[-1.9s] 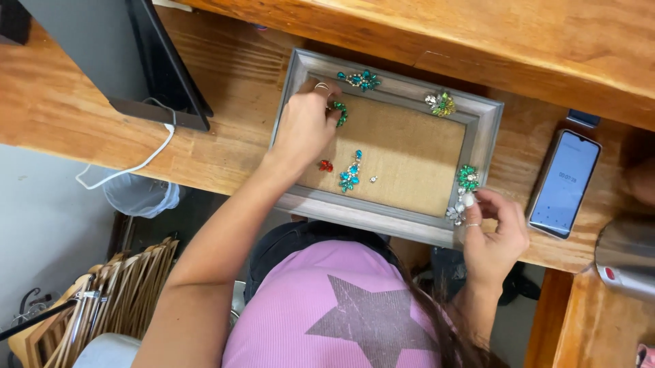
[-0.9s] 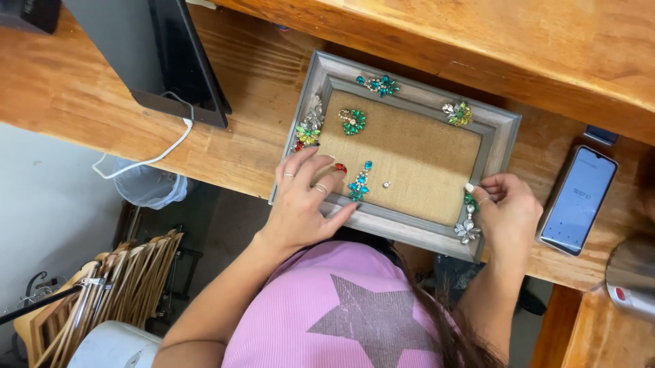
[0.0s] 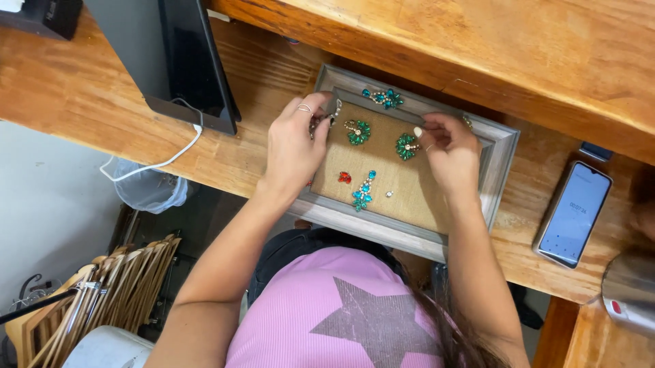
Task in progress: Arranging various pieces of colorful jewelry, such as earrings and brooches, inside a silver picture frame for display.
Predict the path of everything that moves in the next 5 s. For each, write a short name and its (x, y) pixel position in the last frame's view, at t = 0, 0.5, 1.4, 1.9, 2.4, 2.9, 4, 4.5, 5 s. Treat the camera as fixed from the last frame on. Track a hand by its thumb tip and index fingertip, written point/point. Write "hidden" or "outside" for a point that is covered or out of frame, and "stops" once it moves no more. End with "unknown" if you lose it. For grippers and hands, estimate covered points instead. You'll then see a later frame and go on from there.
white crystal flower earring: (325, 116) (415, 178) (420, 196) stops
yellow-green rhinestone earring: (314, 139) (314, 139) (317, 146) (375, 155) (378, 148) stops
silver crystal flower earring: (464, 235) (464, 235) (464, 235) (464, 235) (469, 230) (452, 220) (448, 164) stops
red curved rhinestone ear cuff: (306, 161) (306, 161) (306, 161) (306, 161) (304, 163) (303, 165) (385, 201) (448, 215) (449, 212)
left hand: (325, 123)/(330, 98) (407, 186)/(419, 150) (311, 157)/(312, 137) (374, 171)/(377, 144) (366, 156)/(366, 136) (299, 171)/(293, 153) (378, 210)/(383, 175) (372, 147)/(378, 115) (382, 110)/(370, 93)
right hand: (419, 133)/(424, 120) (416, 177)/(419, 157) (449, 206)/(468, 179) (461, 219)/(474, 204) (455, 235)/(470, 221) (458, 207)/(465, 209) (398, 205)/(398, 187) (463, 200)/(458, 198) (474, 188)/(476, 185)

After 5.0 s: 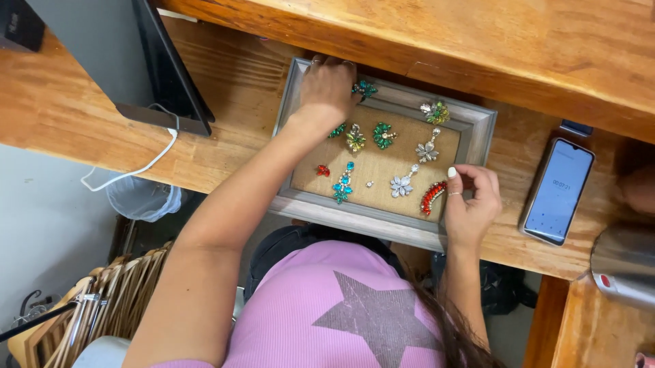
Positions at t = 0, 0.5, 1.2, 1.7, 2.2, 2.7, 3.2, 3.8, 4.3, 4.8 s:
green round rhinestone earring: (337, 130) (337, 130) (337, 130) (337, 130) (337, 130) (337, 125) (295, 109) stops
yellow-green rhinestone earring: (355, 138) (355, 138) (355, 138) (355, 138) (355, 138) (355, 138) (355, 138) (354, 139) (315, 141) (282, 171)
teal rhinestone drop earring: (363, 89) (409, 155) (398, 157) stops
yellow-green rhinestone earring: (435, 111) (435, 111) (433, 109) (411, 126) stops
left hand: (358, 100)/(345, 84) (393, 156)/(395, 156) (377, 197)/(364, 192) (321, 197)/(309, 196) (306, 178)/(303, 158) (336, 135)/(337, 122) (292, 121)/(297, 98) (343, 142)/(348, 131) (312, 145)/(323, 130) (281, 179)/(284, 160)
right hand: (453, 171)/(455, 168) (456, 168)/(458, 165) (443, 112)/(455, 109) (422, 123)/(425, 119) (445, 145)/(453, 135) (452, 175)/(455, 169) (445, 176)/(448, 171) (448, 176)/(452, 169) stops

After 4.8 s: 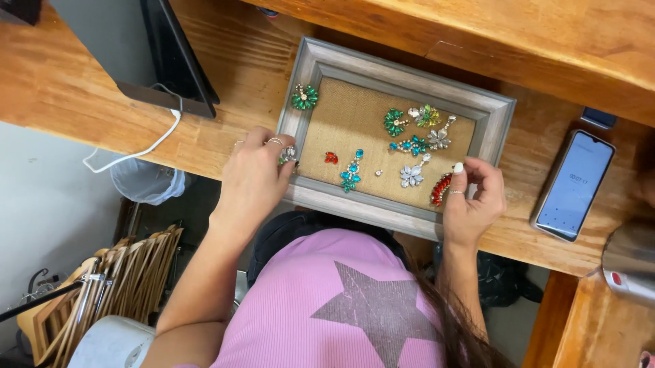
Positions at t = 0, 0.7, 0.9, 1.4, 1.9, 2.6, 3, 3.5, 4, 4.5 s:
white crystal flower earring: (412, 174) (412, 174) (412, 174) (412, 174) (412, 174) (412, 174) (410, 178) (472, 194) stops
red curved rhinestone ear cuff: (440, 189) (445, 183) (443, 182) (444, 180) (414, 217) stops
teal rhinestone drop earring: (352, 173) (352, 173) (352, 173) (352, 173) (354, 169) (366, 204) (370, 204) (365, 204) stops
left hand: (287, 165)/(291, 145) (338, 163)/(340, 159) (331, 162)/(335, 159) (314, 201)/(331, 183) (356, 174)/(358, 148) (366, 206)/(378, 196) (367, 205)/(374, 202) (374, 217)/(374, 216) (378, 184)/(377, 181) (360, 134)/(362, 134)
right hand: (463, 164)/(468, 159) (445, 187)/(458, 171) (434, 194)/(458, 177) (443, 194)/(446, 172) (431, 224)/(422, 222) (428, 176)/(444, 162) (419, 163)/(426, 155) (478, 186)/(484, 176) (437, 164)/(438, 153) (400, 154)/(407, 143)

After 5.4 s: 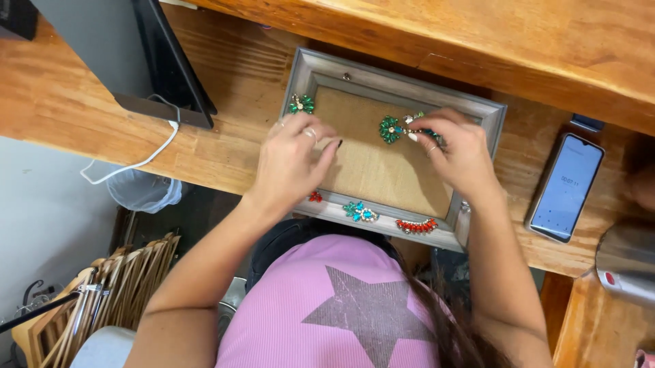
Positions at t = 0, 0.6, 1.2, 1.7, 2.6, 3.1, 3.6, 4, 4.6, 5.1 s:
green round rhinestone earring: (390, 129) (390, 129) (390, 129) (390, 129) (390, 129) (391, 129) (387, 142) (284, 145) (291, 142) (295, 144)
silver crystal flower earring: (434, 143) (434, 143) (429, 148) (463, 102) (461, 111) stops
teal rhinestone drop earring: (430, 134) (397, 80) (404, 83) stops
yellow-green rhinestone earring: (413, 120) (413, 120) (413, 120) (413, 120) (468, 135) (492, 149) (488, 156) stops
left hand: (334, 143)/(334, 136) (306, 176)/(309, 175) (330, 179)/(334, 171) (320, 188)/(324, 179) (356, 173)/(365, 150) (389, 136)/(389, 121) (391, 144)/(396, 126) (291, 143)/(302, 132) (293, 141)/(299, 125) (319, 169)/(314, 151)
right hand: (411, 134)/(410, 130) (409, 91)/(405, 78) (431, 145)/(443, 126) (471, 105)/(460, 92) (479, 144)/(484, 136) (483, 157)/(505, 146) (492, 170)/(497, 163) (492, 175)/(494, 166) (499, 178)/(502, 169) (503, 188)/(505, 187)

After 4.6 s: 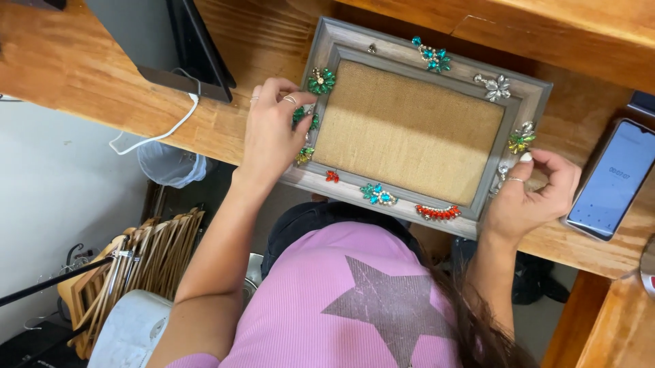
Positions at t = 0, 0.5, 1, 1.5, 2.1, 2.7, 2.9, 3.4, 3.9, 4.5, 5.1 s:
white crystal flower earring: (498, 182) (498, 182) (498, 182) (498, 182) (498, 182) hidden hidden hidden hidden (494, 180) (449, 163)
red curved rhinestone ear cuff: (437, 213) (437, 213) (429, 214) (436, 208) (450, 195) (474, 166) (474, 151) (477, 127) (467, 129) stops
teal rhinestone drop earring: (378, 194) (378, 194) (379, 200) (380, 199) (380, 199) (379, 199) (380, 200) (382, 200) (382, 204) (375, 200) (362, 196)
left hand: (307, 118)/(313, 100) (330, 146)/(326, 127) (375, 204)/(380, 188) (376, 207)/(383, 193) (374, 208)/(380, 198) (371, 209)/(375, 198) (372, 210)/(377, 199) (371, 211)/(379, 195) (374, 210)/(378, 199) (371, 209)/(380, 195) (370, 203)/(382, 187)
right hand: (529, 164)/(533, 153) (532, 175)/(535, 173) (452, 221)/(444, 209) (432, 221)/(443, 204) (447, 203)/(452, 181) (475, 171)/(489, 165) (476, 157)/(485, 155) (463, 147)/(473, 140) (470, 160)/(492, 135) (499, 182)/(515, 177) (454, 144)/(466, 127)

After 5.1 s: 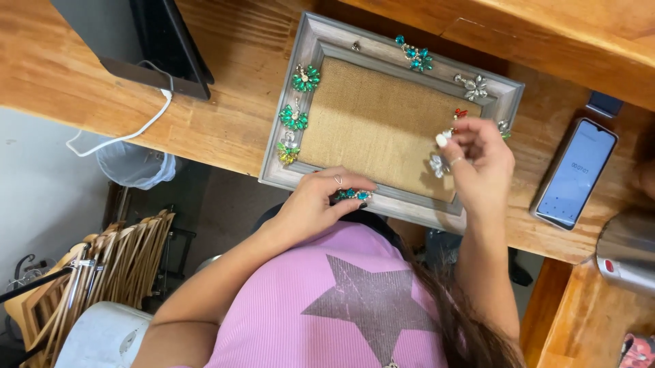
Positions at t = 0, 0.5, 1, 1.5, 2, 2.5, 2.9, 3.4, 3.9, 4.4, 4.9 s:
white crystal flower earring: (439, 162) (426, 121) stops
yellow-green rhinestone earring: (505, 130) (505, 130) (505, 130) (505, 130) (505, 130) (499, 131) (449, 173) stops
teal rhinestone drop earring: (354, 195) (345, 179) (370, 121) (395, 97) (388, 107) (384, 111) stops
small red rhinestone earring: (319, 176) (319, 176) (319, 176) (319, 176) (319, 176) (319, 176) (316, 174) hidden hidden hidden (423, 164)
left hand: (364, 202)/(375, 186) (356, 187)/(365, 166) (381, 132)/(389, 111) (392, 110)/(402, 84) (385, 122)/(388, 97) (315, 178)/(305, 147) (320, 180)/(318, 160) (317, 181)/(314, 171) (318, 177)/(320, 164) (410, 171)/(418, 168) (413, 168)/(411, 152)
right hand: (441, 142)/(454, 126) (432, 104)/(439, 94) (468, 139)/(479, 129) (496, 155)/(502, 148) (530, 147)/(542, 140) (510, 135)/(507, 134) (464, 170)/(468, 167) (462, 171)/(470, 167) (464, 177)/(467, 169) (485, 177)/(491, 172) (480, 175)/(488, 171)

